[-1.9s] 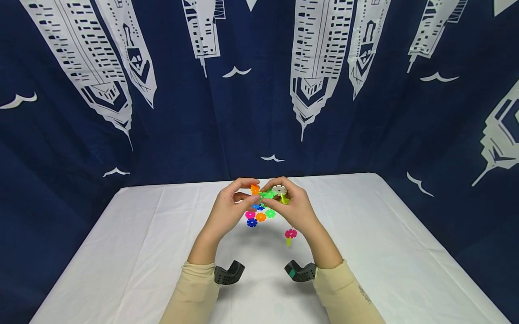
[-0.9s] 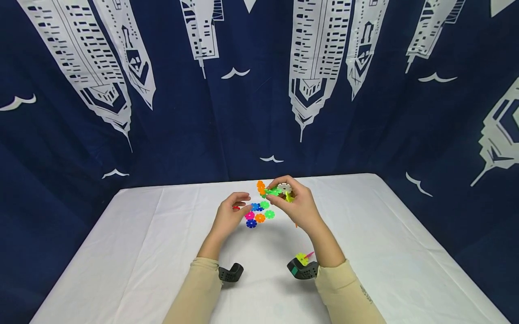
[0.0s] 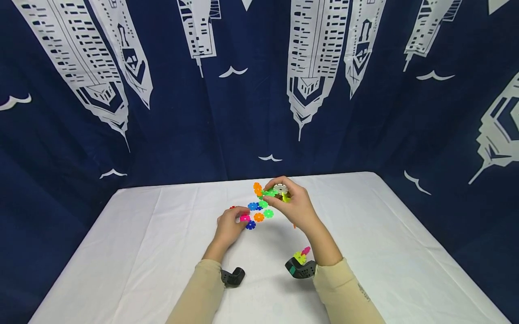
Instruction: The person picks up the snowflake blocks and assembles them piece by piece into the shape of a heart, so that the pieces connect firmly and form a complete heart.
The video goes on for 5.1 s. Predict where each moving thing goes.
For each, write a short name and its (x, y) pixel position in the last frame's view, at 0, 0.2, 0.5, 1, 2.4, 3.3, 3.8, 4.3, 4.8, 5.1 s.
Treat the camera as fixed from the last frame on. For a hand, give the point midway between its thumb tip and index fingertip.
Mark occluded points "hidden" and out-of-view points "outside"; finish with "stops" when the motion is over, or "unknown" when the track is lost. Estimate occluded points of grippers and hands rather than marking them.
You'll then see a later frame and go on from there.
pink snowflake block: (245, 218) (244, 218) (241, 216) (245, 216) (244, 202) (250, 190) (253, 192) (255, 193) stops
left hand: (255, 216) (254, 216) (251, 215) (252, 217) (252, 203) (259, 191) (261, 193) stops
right hand: (271, 193) (271, 193) (271, 193) (269, 195) (269, 193) (266, 196) (266, 199) stops

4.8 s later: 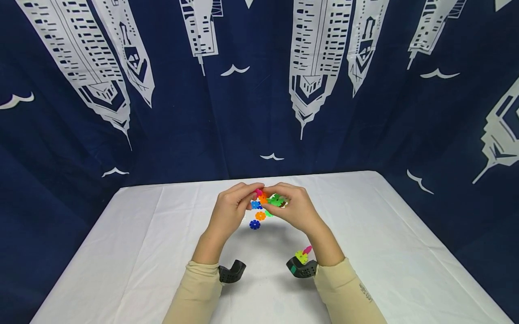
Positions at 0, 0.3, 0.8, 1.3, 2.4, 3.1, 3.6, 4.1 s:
multicolored snowflake block chain: (277, 200) (276, 201) (276, 199) (271, 191) (270, 191) (265, 186) (264, 190) (264, 194)
pink snowflake block: (259, 193) (260, 193) (260, 192) (246, 187) (243, 189) (236, 185) (237, 190) (234, 195)
left hand: (266, 190) (265, 191) (265, 190) (256, 185) (263, 190) (256, 185) (254, 185) (258, 187)
right hand: (268, 199) (267, 201) (269, 197) (275, 192) (274, 193) (276, 191) (276, 191) (274, 195)

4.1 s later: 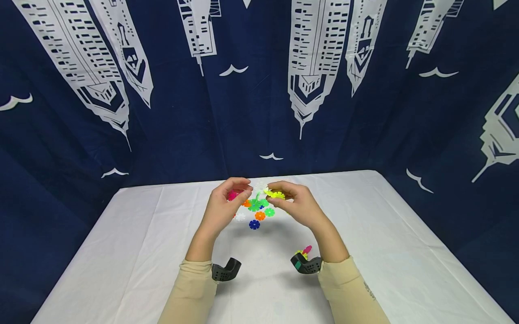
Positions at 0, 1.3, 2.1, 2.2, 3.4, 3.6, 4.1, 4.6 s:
multicolored snowflake block chain: (263, 194) (248, 193) (247, 192) (247, 192) (248, 189) (248, 189) (250, 191) (249, 200)
joined yellow and pink snowflake pair: (305, 252) (305, 252) (301, 254) (303, 252) (295, 195) (292, 188) stops
pink snowflake block: (233, 195) hidden (226, 220) (226, 222) (226, 222) (226, 221) (226, 224) (221, 234)
right hand: (273, 195) (298, 230) (305, 252) (305, 249) (298, 189) (295, 180) (291, 183) (287, 186)

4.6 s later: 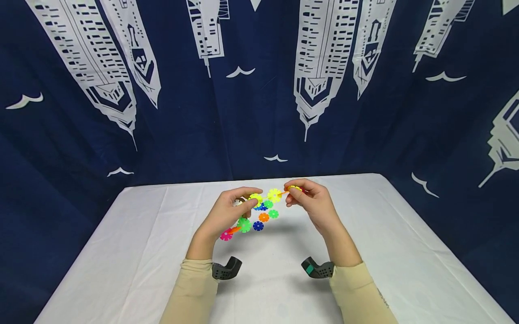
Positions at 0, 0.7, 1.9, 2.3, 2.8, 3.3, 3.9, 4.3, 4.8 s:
multicolored snowflake block chain: (255, 201) (261, 209) (263, 207) (264, 207) (265, 207) (266, 207) (267, 207) (271, 212) (266, 197)
joined yellow and pink snowflake pair: (296, 188) (291, 196) (295, 199) (294, 200) (295, 200) (295, 199) (288, 199) (288, 207) (311, 194)
pink snowflake block: (226, 235) (241, 249) hidden hidden hidden hidden hidden hidden hidden
left hand: (265, 198) (282, 203) (280, 204) (280, 206) (281, 206) (282, 206) (277, 203) (275, 204) (261, 203)
right hand: (292, 188) (284, 198) (290, 200) (286, 203) (286, 203) (287, 202) (282, 205) (278, 213) (296, 196)

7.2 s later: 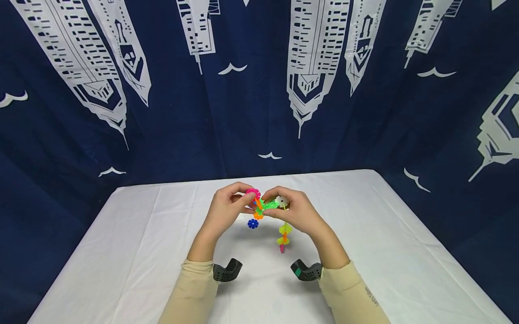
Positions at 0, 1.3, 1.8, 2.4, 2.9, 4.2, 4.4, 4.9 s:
multicolored snowflake block chain: (276, 205) (286, 198) (288, 199) (287, 203) stops
joined yellow and pink snowflake pair: (283, 244) (292, 239) (291, 238) (287, 248) (290, 241) stops
pink snowflake block: (253, 194) (270, 183) (274, 182) (273, 182) (272, 186) (274, 191) (273, 190) (279, 187)
red snowflake block: hidden (228, 214) (233, 200) (249, 188) (256, 190) (262, 193) (262, 194) (267, 189)
left hand: (261, 194) (235, 215) (238, 201) (260, 188) (268, 188) (274, 192) (279, 194) (274, 187)
right hand: (269, 206) (281, 192) (281, 192) (279, 192) (278, 196) (279, 194) (278, 195) (283, 191)

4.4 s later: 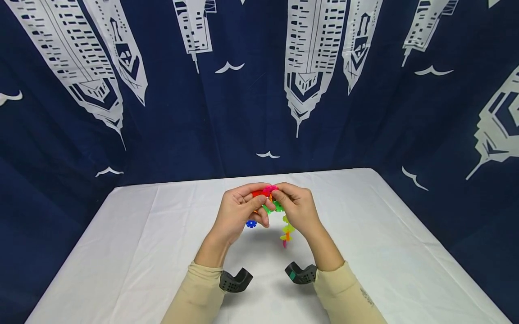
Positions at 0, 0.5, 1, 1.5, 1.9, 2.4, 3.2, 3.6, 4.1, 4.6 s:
multicolored snowflake block chain: (280, 207) (283, 204) (285, 203) (286, 205) (290, 206) (289, 212) (289, 214) (287, 212) stops
pink snowflake block: (271, 189) (276, 187) (280, 184) (281, 186) (286, 186) (281, 194) (281, 200) stops
red snowflake block: (259, 193) (264, 188) (267, 183) (269, 185) (273, 186) (270, 190) (270, 196) stops
dark blue snowflake block: (251, 223) (251, 223) (251, 223) (251, 223) (251, 224) (253, 226) (249, 196) (253, 197) (255, 197) (257, 197)
left hand: (276, 193) (272, 186) (256, 204) (259, 222) (258, 224) (258, 224) (256, 194) (257, 195) (261, 197) (264, 199)
right hand: (276, 194) (281, 190) (284, 187) (284, 187) (285, 185) (279, 192) (275, 196) (274, 197) (271, 199) (270, 201)

